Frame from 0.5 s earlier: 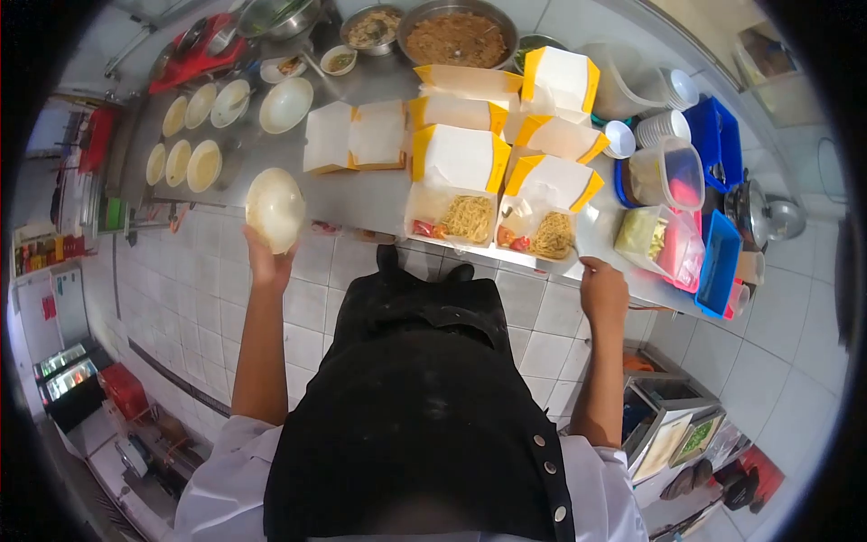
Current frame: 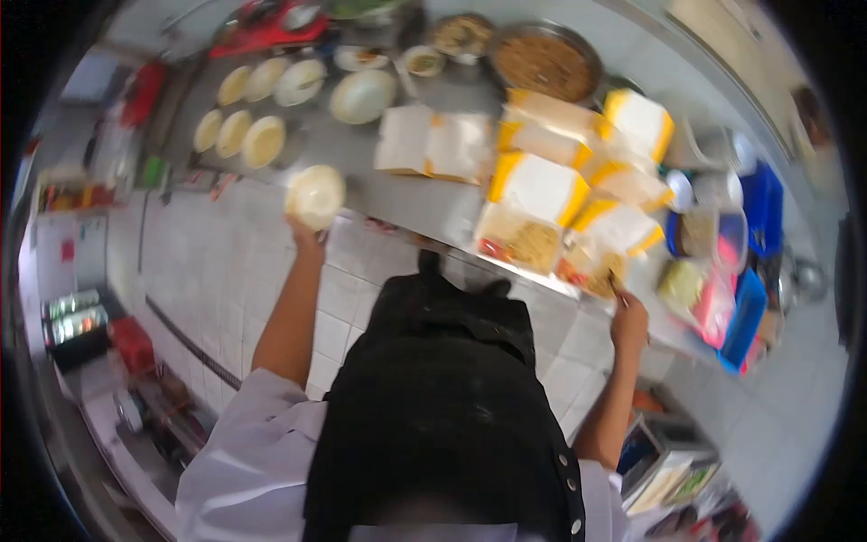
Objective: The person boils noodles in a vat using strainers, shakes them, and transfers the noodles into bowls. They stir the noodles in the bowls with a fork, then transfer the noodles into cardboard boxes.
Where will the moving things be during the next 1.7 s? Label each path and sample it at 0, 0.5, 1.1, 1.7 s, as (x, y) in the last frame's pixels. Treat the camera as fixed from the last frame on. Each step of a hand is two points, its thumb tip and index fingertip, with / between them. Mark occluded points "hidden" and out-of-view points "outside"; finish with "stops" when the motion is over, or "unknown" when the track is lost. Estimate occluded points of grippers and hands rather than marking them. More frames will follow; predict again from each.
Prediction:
empty cream bowl: (314, 196) (307, 171) (311, 161) (311, 161)
metal fork: (615, 285) (580, 228) (509, 138) (517, 236)
yellow and white cardboard noodle box: (526, 226) (526, 226) (516, 223) (526, 244)
left hand: (284, 214)/(305, 207) (276, 176)/(300, 180) (296, 210)/(311, 215) (352, 297)/(362, 310)
right hand: (621, 296)/(621, 292) (653, 306)/(643, 324) (521, 158)/(531, 159) (519, 256)/(516, 246)

